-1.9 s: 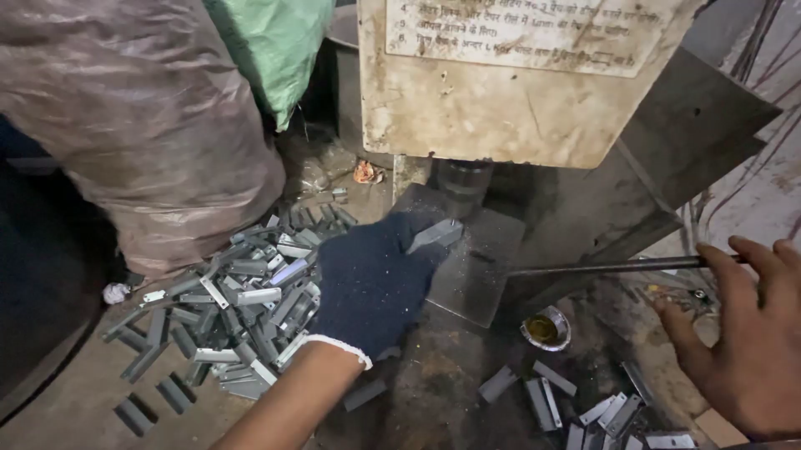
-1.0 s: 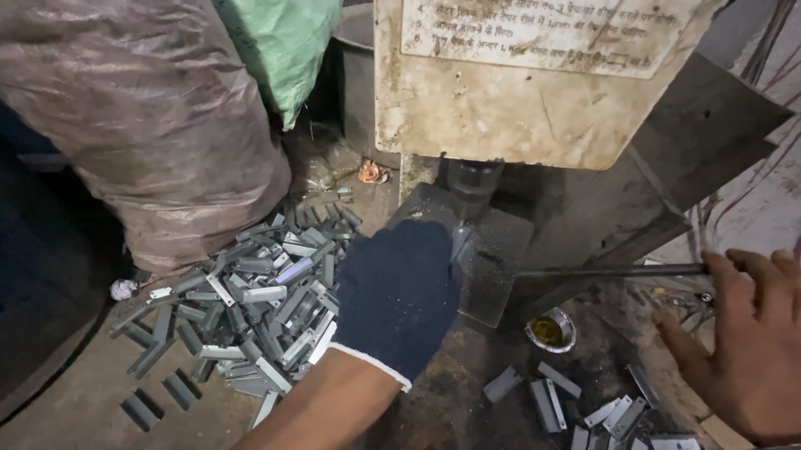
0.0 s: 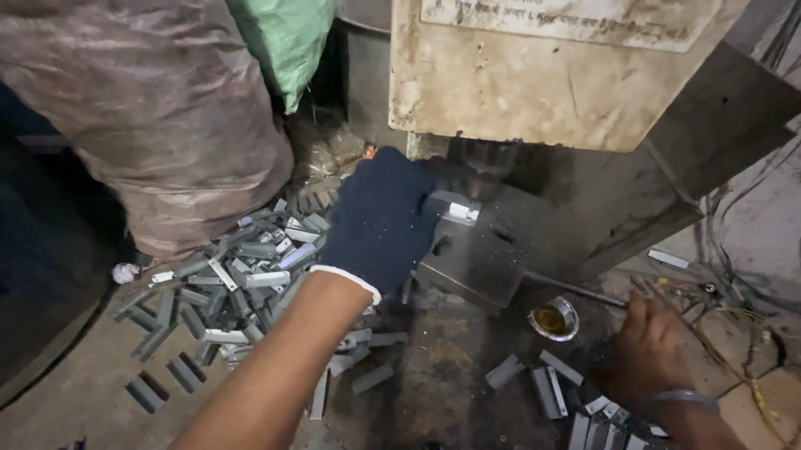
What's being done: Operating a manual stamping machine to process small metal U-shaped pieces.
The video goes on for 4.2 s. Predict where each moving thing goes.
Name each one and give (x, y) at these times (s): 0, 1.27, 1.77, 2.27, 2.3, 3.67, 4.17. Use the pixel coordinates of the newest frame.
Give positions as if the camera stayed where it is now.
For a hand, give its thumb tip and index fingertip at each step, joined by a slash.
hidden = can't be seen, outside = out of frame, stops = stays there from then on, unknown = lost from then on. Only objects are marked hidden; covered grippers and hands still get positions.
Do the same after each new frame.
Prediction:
long metal lever rod: (595, 295) (665, 252) (665, 252) (665, 252) (665, 252) (644, 275) (637, 275)
small U-shaped metal piece: (453, 209) (448, 212) (331, 154) hidden hidden hidden hidden
small U-shaped metal piece: hidden hidden hidden (474, 370) (472, 347) (472, 236) (472, 233)
left hand: (427, 202)/(439, 174) (442, 218)/(430, 196) (325, 185)/(342, 188) (448, 328)/(455, 311) (468, 366)/(477, 337) (470, 236)/(449, 246) (466, 245)/(454, 246)

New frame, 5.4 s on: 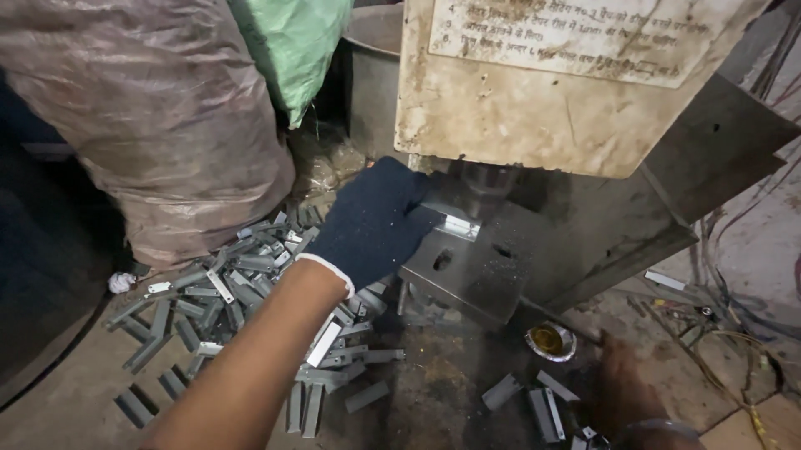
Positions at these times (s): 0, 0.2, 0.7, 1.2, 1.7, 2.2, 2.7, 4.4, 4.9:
long metal lever rod: (569, 325) (578, 325) (654, 278) (662, 274) (647, 276) (612, 309) (572, 321) hidden (610, 302)
small U-shaped metal piece: (452, 222) (449, 225) (453, 240) (459, 237) (456, 245) (453, 231) (458, 235) (459, 225) (458, 227)
left hand: (435, 222)/(427, 199) (433, 222)/(427, 203) (444, 248)/(439, 209) (455, 245)/(452, 230) (445, 261)/(444, 239) (436, 228)/(454, 204) (444, 249)/(440, 232) (448, 231)/(436, 215) (448, 243)/(442, 221)
right hand: (600, 420)/(636, 364) (665, 399)/(698, 349) (661, 325)/(699, 274) (598, 381)/(601, 333) (669, 326)/(704, 270) (608, 370)/(657, 303) (597, 389)/(624, 346) unknown

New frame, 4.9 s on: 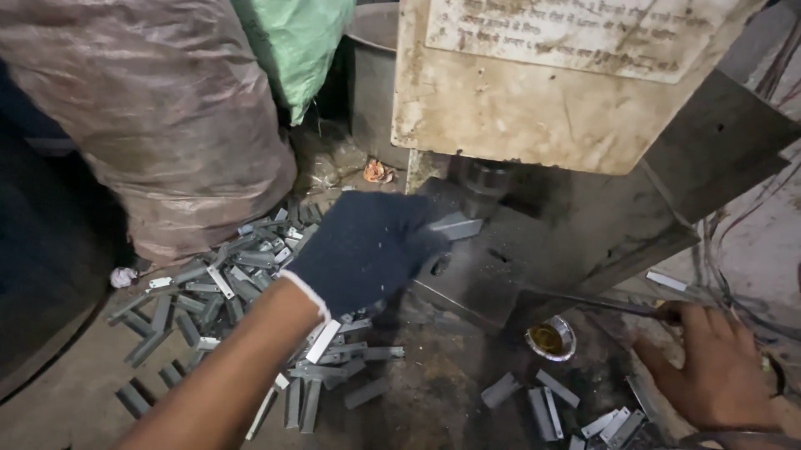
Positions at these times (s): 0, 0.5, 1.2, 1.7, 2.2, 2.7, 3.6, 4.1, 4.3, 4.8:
long metal lever rod: (611, 305) (613, 305) (551, 325) (543, 325) (544, 328) (538, 339) (582, 325) (652, 284) (659, 277) (660, 278)
small U-shaped metal piece: (454, 228) (454, 230) (455, 225) (451, 225) (453, 227) (459, 227) (455, 234) (451, 235) (452, 243) (400, 235)
left hand: (443, 243)/(438, 221) (443, 241)/(433, 227) (441, 228)/(422, 229) (438, 228)/(423, 221) (440, 226)/(438, 213) (443, 230)/(426, 228) (439, 236)/(434, 222) (439, 247)/(445, 224) (436, 253)/(443, 227) (406, 246)/(396, 159)
right hand: (642, 344)/(674, 316) (643, 350)/(675, 318) (597, 398)/(619, 363) (550, 387)/(571, 343) (550, 391)/(568, 349) (530, 377)/(541, 340) (601, 372)/(624, 347) (699, 331)/(744, 293) (696, 328)/(747, 273) (694, 328)/(749, 285)

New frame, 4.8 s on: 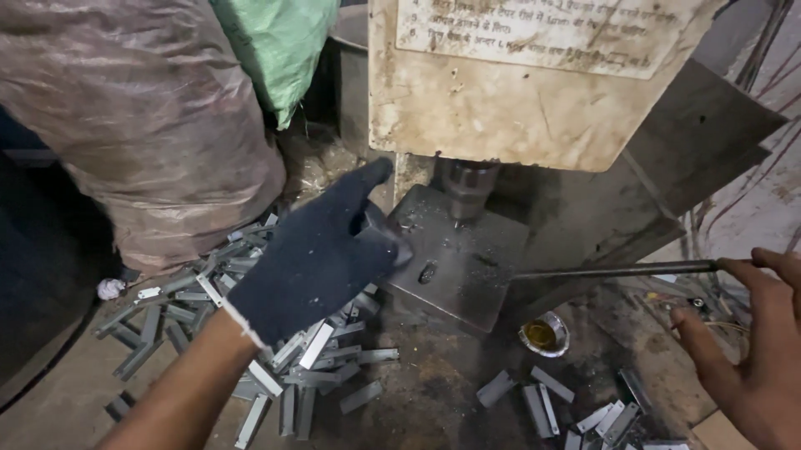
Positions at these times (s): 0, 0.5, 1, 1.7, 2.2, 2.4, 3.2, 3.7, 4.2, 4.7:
long metal lever rod: (648, 269) (647, 269) (608, 305) (565, 325) (615, 305) (644, 276) (656, 266) (643, 269) (608, 302) (572, 319)
small U-shaped metal piece: (387, 235) (439, 239) (436, 231) (449, 240) (447, 230) (445, 231) (442, 249) (438, 246) (441, 226) (446, 226)
left hand: (393, 246)/(380, 158) (450, 254)/(434, 183) (443, 241)/(440, 190) (440, 252)/(434, 244) (439, 244)/(438, 228) (439, 243)/(436, 231) (441, 256)/(445, 228) (435, 259)/(422, 239) (420, 221)/(419, 199) (427, 223)/(426, 200)
right hand: (682, 317)/(735, 273) (686, 313)/(734, 250) (612, 370)/(667, 297) (575, 373)/(604, 335) (661, 342)/(691, 295) (669, 323)/(720, 265) (647, 336)/(694, 280) (667, 307)/(718, 251) (606, 367)/(664, 296) (573, 380)/(617, 319)

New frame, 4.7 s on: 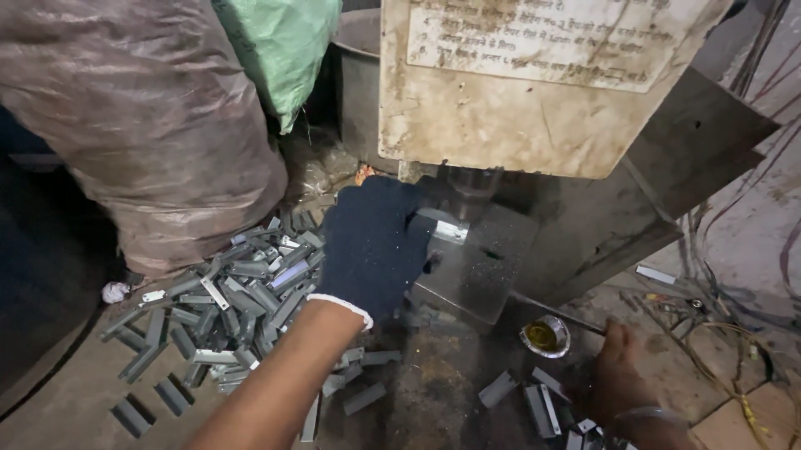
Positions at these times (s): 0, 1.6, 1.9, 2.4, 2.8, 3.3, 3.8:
long metal lever rod: (569, 319) (650, 267) stops
small U-shaped metal piece: (443, 226) (437, 245) (308, 209) hidden hidden hidden hidden
green and grey toothbrush: hidden hidden hidden hidden (616, 388) (524, 294) (520, 296)
left hand: (425, 223)/(424, 201) (435, 254)/(421, 246) (304, 223)/(309, 233) (308, 289)/(294, 287) (333, 341)/(326, 327) (324, 382)/(317, 368) (299, 405)/(300, 388)
right hand: (571, 379)/(613, 318) (586, 439)/(588, 417) (576, 379)/(573, 367) (594, 416)/(595, 403) (642, 440)/(630, 423) (559, 341)/(556, 314) (551, 346)/(549, 317)

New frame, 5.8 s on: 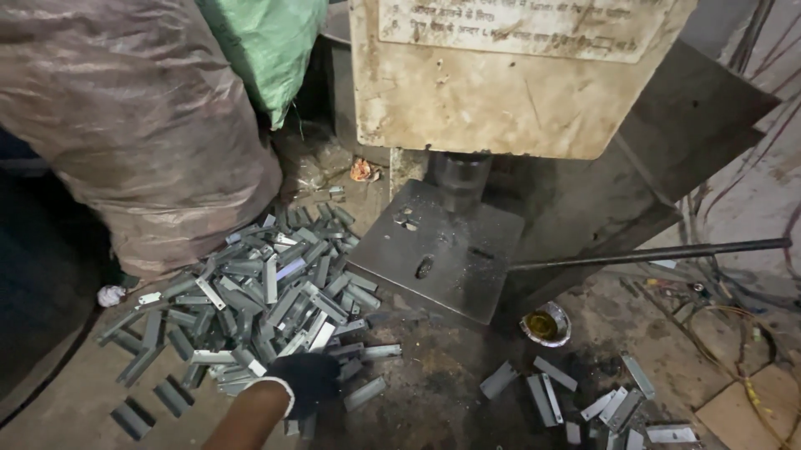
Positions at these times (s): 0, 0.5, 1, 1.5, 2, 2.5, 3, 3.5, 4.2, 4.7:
long metal lever rod: (652, 254) (652, 254) (652, 254) (652, 254) (646, 257) (604, 290) (581, 299) (553, 309) (635, 256) (647, 256)
small U-shaped metal piece: hidden hidden hidden (388, 236) (428, 249) (436, 236) (432, 220) (431, 217) (435, 220) (432, 228)
left hand: (323, 435)/(321, 424) outside/(331, 446) outside/(487, 449) (379, 256)/(374, 250) (429, 260)/(402, 253) (435, 252)/(414, 237) (414, 217)/(405, 205) (411, 211)/(414, 195) (419, 222)/(401, 206) (425, 229)/(416, 214)

